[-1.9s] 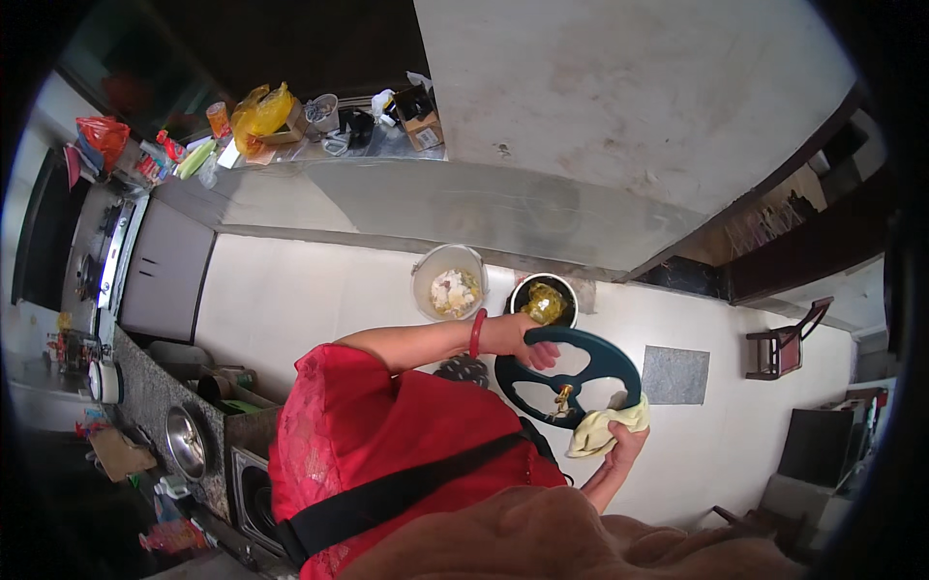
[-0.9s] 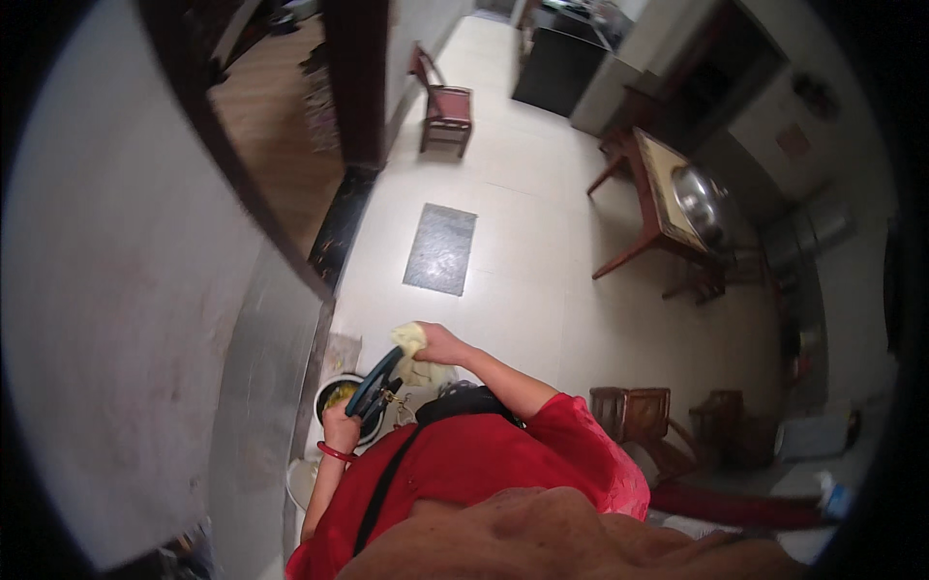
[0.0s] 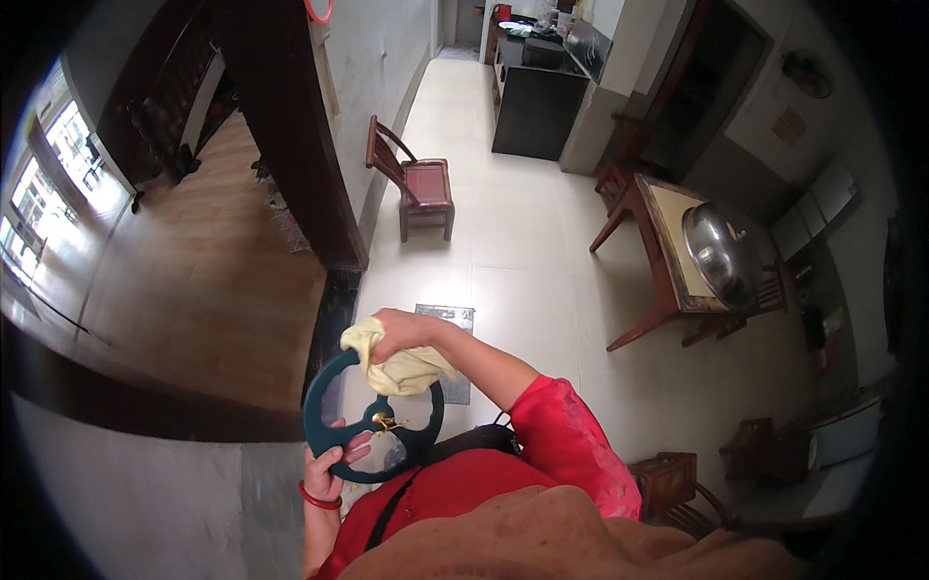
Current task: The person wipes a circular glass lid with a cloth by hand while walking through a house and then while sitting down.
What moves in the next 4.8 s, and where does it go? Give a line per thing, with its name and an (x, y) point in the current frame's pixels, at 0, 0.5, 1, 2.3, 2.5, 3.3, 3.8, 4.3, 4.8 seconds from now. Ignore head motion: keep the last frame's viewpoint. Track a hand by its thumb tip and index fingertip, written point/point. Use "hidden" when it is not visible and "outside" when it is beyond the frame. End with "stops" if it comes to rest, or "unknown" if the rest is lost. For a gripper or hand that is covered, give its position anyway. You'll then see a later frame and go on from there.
round glass lid with dark teal frame: (373, 415) (306, 348) (305, 257) (305, 205) (311, 213) (338, 216) (311, 197) (308, 183) (334, 197)
pale yellow cloth: (395, 362) (356, 326) (329, 214) (330, 175) (334, 189) (338, 216) (335, 217) (339, 200) (318, 214)
left hand: (341, 451)/(344, 424) (277, 375)/(283, 356) (266, 279)/(283, 261) (265, 203)/(299, 198) (272, 204)/(305, 200) (296, 223)/(303, 232) (277, 177)/(306, 181) (266, 189)/(297, 175) (299, 194)/(317, 196)
right hand: (379, 364)/(363, 354) (340, 310)/(336, 302) (318, 211)/(313, 207) (314, 163)/(332, 158) (325, 174)/(341, 174) (344, 191)/(360, 190) (338, 196)/(362, 197) (335, 197)/(353, 186) (290, 202)/(299, 187)

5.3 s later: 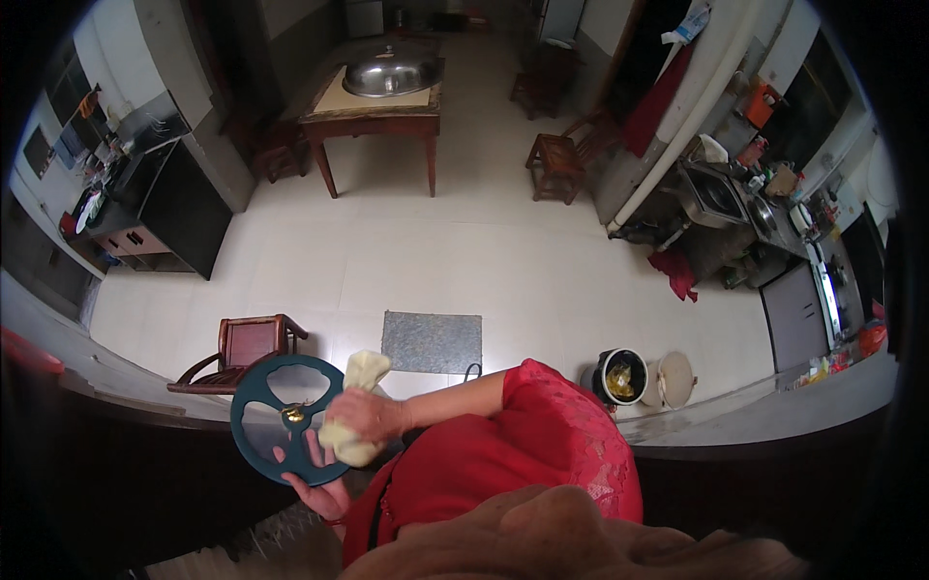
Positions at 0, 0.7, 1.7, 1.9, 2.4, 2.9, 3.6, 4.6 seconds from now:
round glass lid with dark teal frame: (298, 420) (301, 433) (426, 298) (454, 248) (471, 142) (497, 85) (489, 36) (498, 19)
pale yellow cloth: (356, 410) (296, 359) (449, 249) (468, 230) (487, 137) (518, 86) (505, 37) (506, 17)
left hand: (282, 476)/(277, 447) (324, 487)/(296, 463) (428, 313)/(426, 305) (451, 264)/(451, 257) (465, 148)/(466, 146) (486, 87)/(485, 87) (482, 36)/(480, 37) (491, 20)/(491, 21)
right hand: (344, 441)/(333, 420) (278, 353)/(275, 349) (437, 290)/(426, 273) (470, 241)/(461, 226) (487, 144)/(488, 137) (512, 86)/(514, 86) (502, 36)/(504, 36) (504, 18)/(506, 18)

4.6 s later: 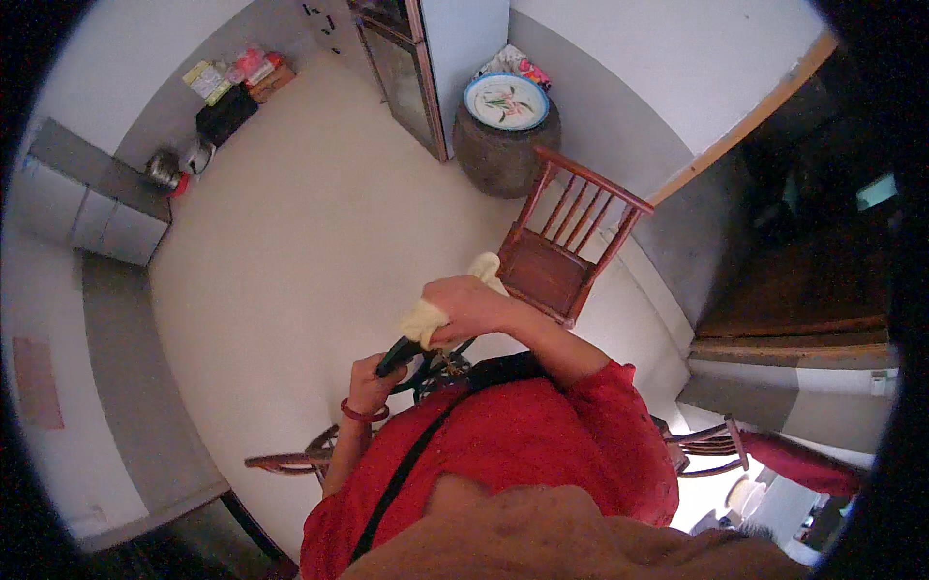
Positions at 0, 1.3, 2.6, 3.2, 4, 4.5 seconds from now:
round glass lid with dark teal frame: (421, 355) (364, 155) (367, 175) (453, 248) (580, 369) (627, 504)
pale yellow cloth: (433, 316) (431, 172) (421, 230) (430, 262) (569, 431) (633, 543)
left hand: (400, 369)/(399, 363) (336, 160)/(351, 151) (342, 167)/(368, 159) (422, 204)/(450, 211) (584, 308)/(602, 319) (661, 458)/(651, 471)
right hand: (436, 333)/(431, 310) (433, 145)/(440, 142) (417, 221)/(440, 228) (407, 251)/(422, 263) (577, 427)/(586, 435) (631, 535)/(640, 536)

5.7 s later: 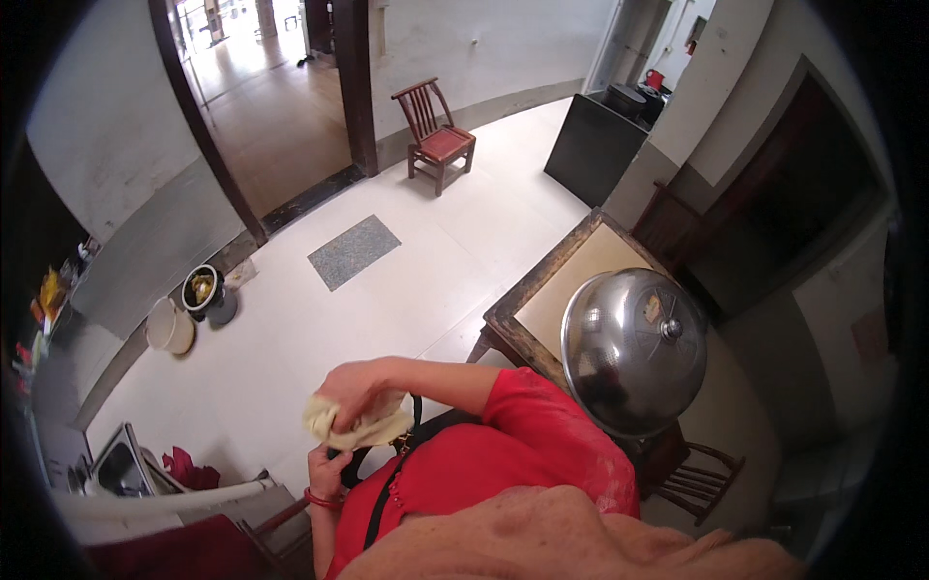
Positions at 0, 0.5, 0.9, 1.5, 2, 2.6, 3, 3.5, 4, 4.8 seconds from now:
round glass lid with dark teal frame: (366, 447) (315, 289) (299, 217) (262, 138) (277, 108) (255, 118) (240, 110) (242, 95) (263, 86) (275, 66)
pale yellow cloth: (353, 420) (350, 264) (299, 176) (291, 136) (296, 100) (274, 90) (243, 83) (245, 81) (269, 66) (272, 68)
left hand: (350, 452)/(346, 431) (279, 311)/(282, 296) (265, 227)/(278, 224) (242, 151)/(248, 149) (258, 112)/(264, 111) (237, 121)/(243, 123) (235, 105)/(241, 102) (244, 88)/(250, 86) (255, 80)/(260, 79) (271, 62)/(276, 60)
right hand: (347, 427)/(335, 413) (336, 248)/(335, 240) (287, 177)/(283, 176) (286, 125)/(288, 125) (287, 98)/(287, 98) (269, 89)/(271, 90) (242, 87)/(241, 82) (240, 83)/(240, 80) (268, 65)/(264, 67) (260, 72)/(262, 70)

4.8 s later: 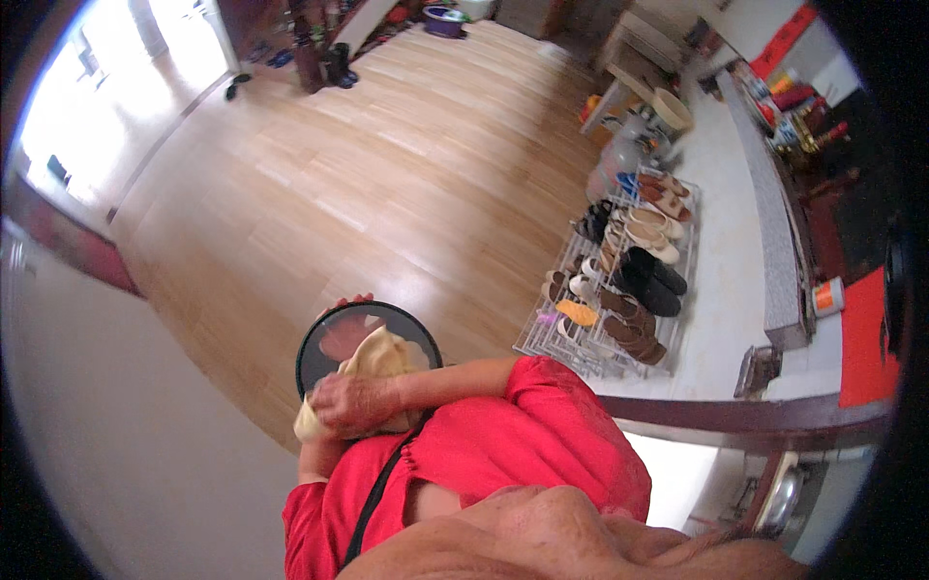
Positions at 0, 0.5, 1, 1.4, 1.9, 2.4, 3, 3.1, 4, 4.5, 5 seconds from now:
round glass lid with dark teal frame: (369, 365) (339, 270) (345, 205) (323, 149) (286, 125) (310, 76) (313, 55) (311, 58) (250, 54) (222, 59) (197, 64)
pale yellow cloth: (363, 380) (365, 234) (361, 156) (332, 112) (322, 107) (318, 49) (319, 34) (313, 38) (259, 36) (229, 34) (203, 44)
left hand: (315, 333)/(330, 309) (298, 235)/(321, 224) (304, 183)/(330, 183) (284, 114)/(302, 120) (252, 113)/(259, 114) (279, 66)/(285, 71) (278, 54)/(284, 58) (283, 58)/(288, 63) (226, 57)/(229, 62) (206, 61)/(208, 67) (181, 69)/(190, 72)
right hand: (333, 428)/(326, 409) (319, 255)/(319, 226) (335, 157)/(345, 135) (311, 114)/(318, 97) (315, 94)/(326, 88) (313, 49)/(315, 43) (313, 34)/(311, 30) (310, 37)/(307, 34) (256, 35)/(253, 34) (230, 34)/(231, 33) (201, 44)/(202, 43)

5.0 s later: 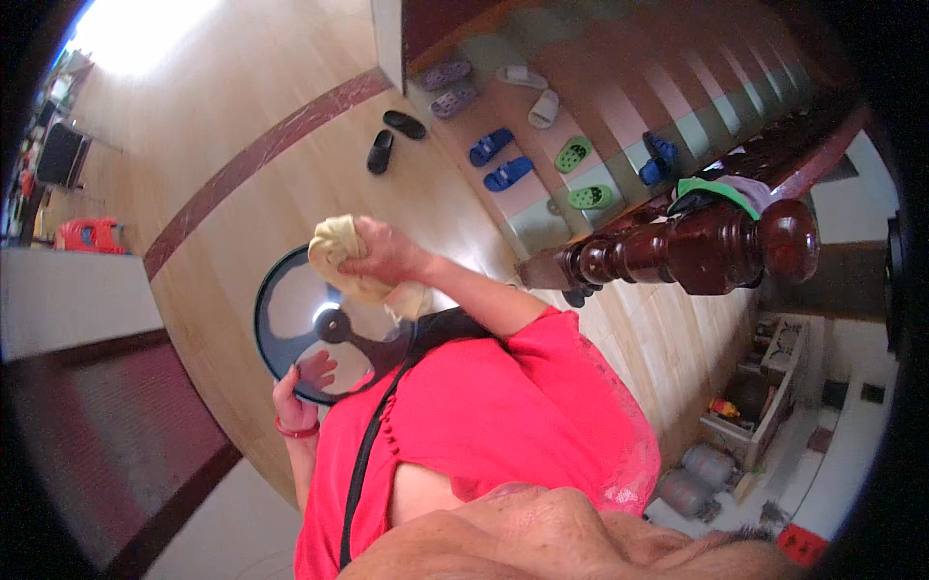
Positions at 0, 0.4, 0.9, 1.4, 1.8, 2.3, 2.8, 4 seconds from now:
round glass lid with dark teal frame: (332, 323) (277, 217) (241, 113) (179, 118) (180, 77) (164, 37) (163, 30) (151, 8)
pale yellow cloth: (353, 264) (308, 184) (228, 118) (187, 107) (173, 80) (193, 27) (154, 31) outside
left hand: (291, 368)/(317, 354) (246, 272)/(262, 241) (226, 158)/(226, 137) (176, 141)/(182, 132) (168, 101)/(181, 91) (154, 51)/(161, 46) (147, 45)/(158, 39) (139, 17)/(143, 17)
right hand: (344, 269)/(343, 234) (299, 187)/(301, 158) (210, 139)/(202, 129) (181, 113)/(181, 110) (155, 98)/(160, 91) (183, 31)/(187, 30) (138, 47)/(136, 43) outside

